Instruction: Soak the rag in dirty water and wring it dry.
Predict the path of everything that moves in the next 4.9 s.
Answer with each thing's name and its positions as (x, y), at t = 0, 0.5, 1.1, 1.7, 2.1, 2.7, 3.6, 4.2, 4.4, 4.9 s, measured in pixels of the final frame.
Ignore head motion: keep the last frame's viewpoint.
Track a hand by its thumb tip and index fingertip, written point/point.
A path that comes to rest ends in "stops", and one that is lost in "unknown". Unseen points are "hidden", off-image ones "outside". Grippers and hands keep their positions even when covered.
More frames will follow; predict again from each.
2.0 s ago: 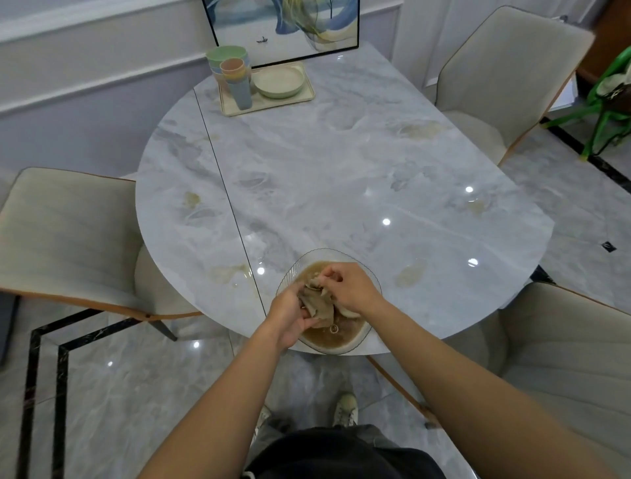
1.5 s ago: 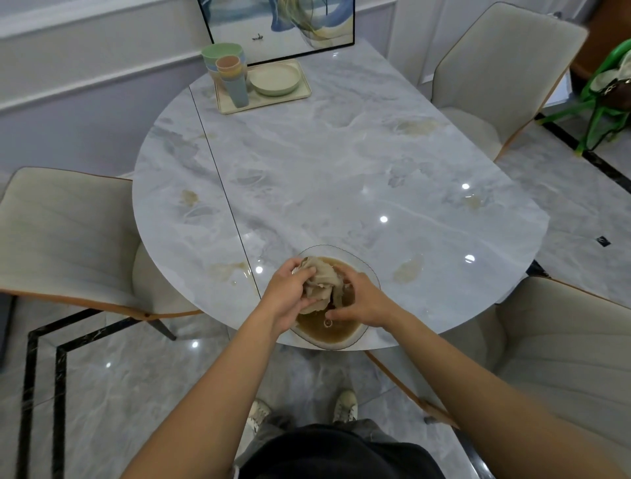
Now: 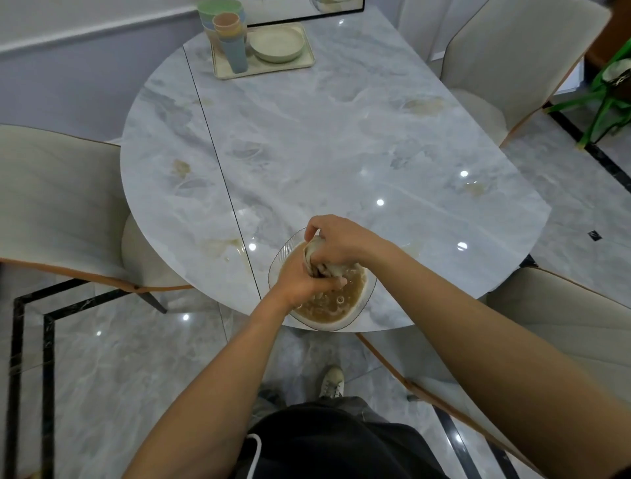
beige cloth rag: (318, 259) (318, 268) (318, 284) (323, 279) (321, 277) (320, 273) (320, 271) (316, 266) (312, 262) (331, 265)
left hand: (344, 283)/(335, 259) (320, 265)/(331, 256) (323, 260)/(338, 259) (329, 269)/(330, 262) (323, 248)/(331, 256) (324, 252)/(327, 262) (329, 250)/(331, 263) (333, 272)/(332, 256) (332, 261)/(330, 247) (334, 236)/(330, 263)
right hand: (313, 254)/(306, 239) (327, 245)/(323, 237) (325, 273)/(326, 282) (378, 251)/(368, 249) (368, 262)/(359, 256) (366, 262)/(358, 258) (368, 263)/(362, 263) (371, 272)/(366, 269) (369, 276)/(364, 274) (371, 265)/(368, 265)

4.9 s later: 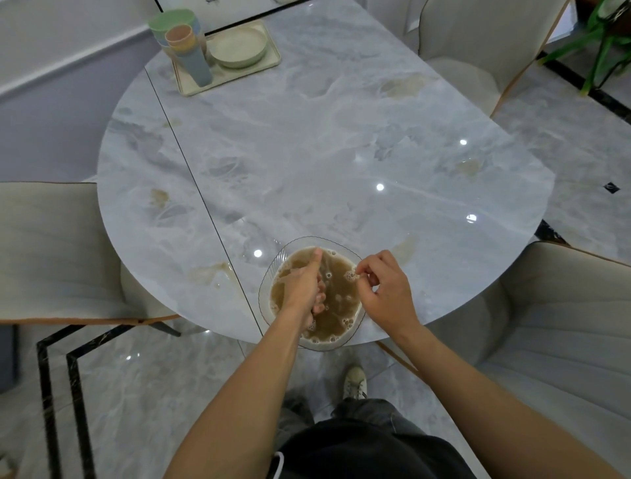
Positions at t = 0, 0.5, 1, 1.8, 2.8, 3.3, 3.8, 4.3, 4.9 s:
beige cloth rag: (319, 281) (324, 282) (323, 279) (316, 280) (285, 277) (270, 304) (37, 391) outside outside
left hand: (318, 250)/(317, 280) (312, 256)/(325, 274) (315, 255)/(327, 276) (308, 260)/(315, 274) (277, 262)/(286, 243) (264, 323)/(265, 308) outside/(32, 391) outside outside
right hand: (361, 276)/(358, 276) (366, 273)/(362, 273) (365, 271)/(359, 273) (370, 273)/(362, 269) (290, 286)/(296, 278) (293, 284)/(288, 283) (57, 342)/(65, 340) outside outside

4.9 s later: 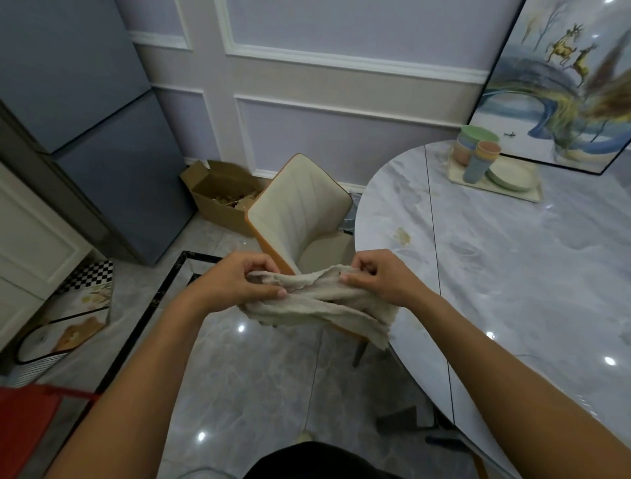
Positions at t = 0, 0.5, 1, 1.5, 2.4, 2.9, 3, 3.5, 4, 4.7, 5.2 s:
beige cloth rag: (320, 299) (297, 290) (291, 305) (295, 246) (306, 287) (330, 298) (329, 294) (323, 268) (318, 255) (320, 287) (313, 303)
left hand: (287, 292)/(283, 283) (227, 249)/(247, 265) (248, 255)/(241, 269) (235, 251)/(231, 252) (237, 227)/(260, 237) (279, 314)/(284, 286) (273, 303)/(279, 273) (266, 247)/(265, 237) (269, 243)/(271, 243) (257, 256)/(277, 267) (277, 261)/(313, 276)
right hand: (340, 276)/(356, 281) (340, 274)/(351, 280) (336, 293)/(345, 288) (364, 249)/(359, 250) (383, 238)/(331, 255) (360, 237)/(351, 255) (364, 237)/(357, 253) (369, 242)/(380, 239) (380, 233)/(381, 232) (377, 251)/(376, 260) (323, 246)/(324, 263)

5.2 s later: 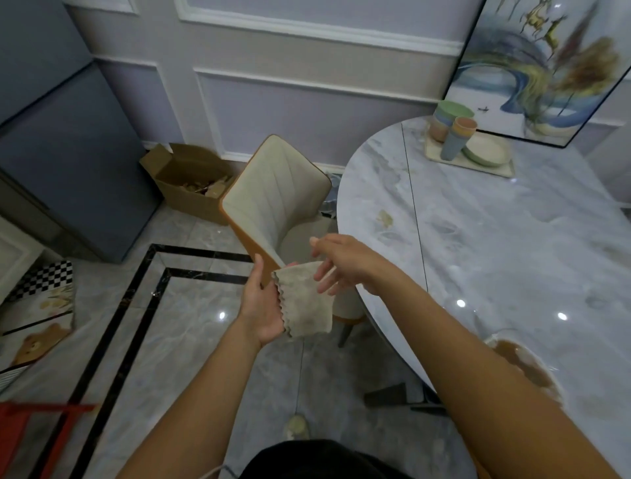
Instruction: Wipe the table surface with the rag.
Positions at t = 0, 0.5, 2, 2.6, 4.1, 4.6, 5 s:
beige cloth rag: (304, 298) (338, 302) (423, 302) (410, 289) (412, 230) (394, 215) (371, 207)
left hand: (262, 257)/(301, 269) (318, 279)/(337, 288) (406, 295)/(407, 296) (383, 275)/(384, 272) (341, 195)/(348, 198) (337, 195)/(349, 197) (333, 192)/(342, 201)
right hand: (313, 240)/(314, 257) (362, 292)/(360, 296) (413, 310)/(438, 303) (401, 296)/(419, 284) (410, 217)/(416, 215) (390, 207)/(389, 207) (375, 200)/(364, 211)

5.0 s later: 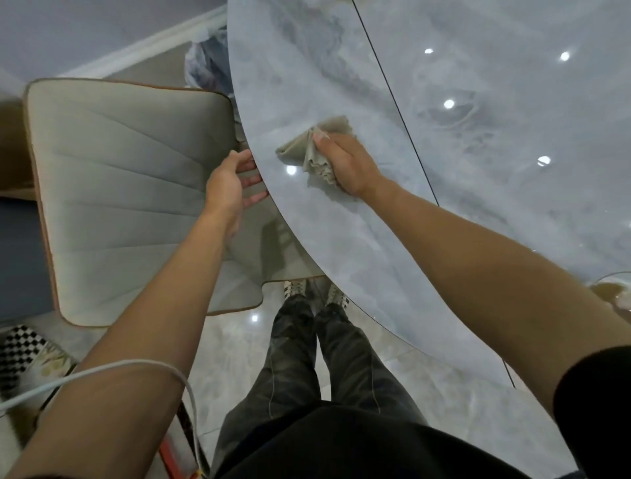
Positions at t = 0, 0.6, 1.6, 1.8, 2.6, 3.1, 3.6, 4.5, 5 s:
beige cloth rag: (317, 150) (382, 240) (295, 224) (327, 254) (459, 276) (430, 162) (411, 28) (294, 41) (336, 189)
left hand: (236, 154)/(261, 156) (229, 170)/(254, 176) (193, 179)/(224, 188) (207, 166)/(236, 178) (257, 143)/(250, 146) (250, 125)/(248, 127) (250, 87)/(239, 76) (252, 82)/(237, 73) (242, 76)/(220, 62)
right hand: (317, 135)/(308, 163) (373, 211)/(390, 239) (284, 202)/(302, 236) (313, 224)/(338, 252) (446, 278)/(446, 254) (405, 156)/(418, 136) (390, 9)/(400, 7) (298, 15)/(301, 47) (332, 162)/(345, 188)

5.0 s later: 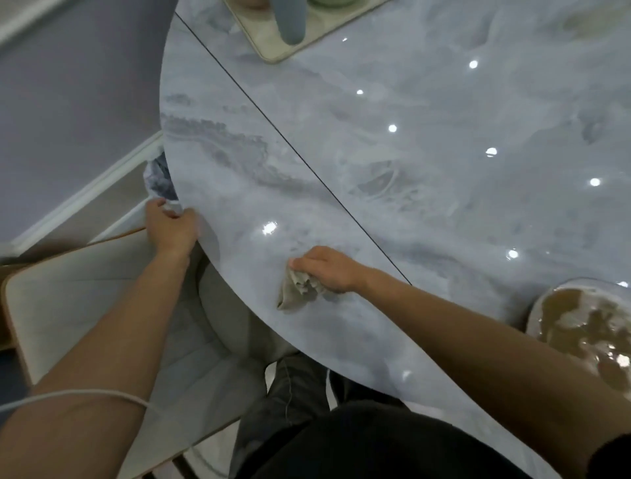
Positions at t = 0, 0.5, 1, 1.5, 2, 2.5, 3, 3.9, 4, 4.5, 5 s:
beige cloth rag: (299, 286) (591, 332) (579, 336) (587, 339) (597, 371) outside outside (630, 365) (630, 361) outside outside
left hand: (193, 209)/(171, 202) (337, 255)/(343, 243) (391, 315)/(397, 314) (402, 391)/(408, 389) (456, 463)/(468, 470) outside/(627, 408) outside outside outside (617, 319)/outside (626, 319)/outside
right hand: (289, 262)/(307, 284) outside/(579, 330) (572, 350)/(580, 324) (574, 363)/(573, 323) outside/(628, 353) outside outside outside outside outside outside

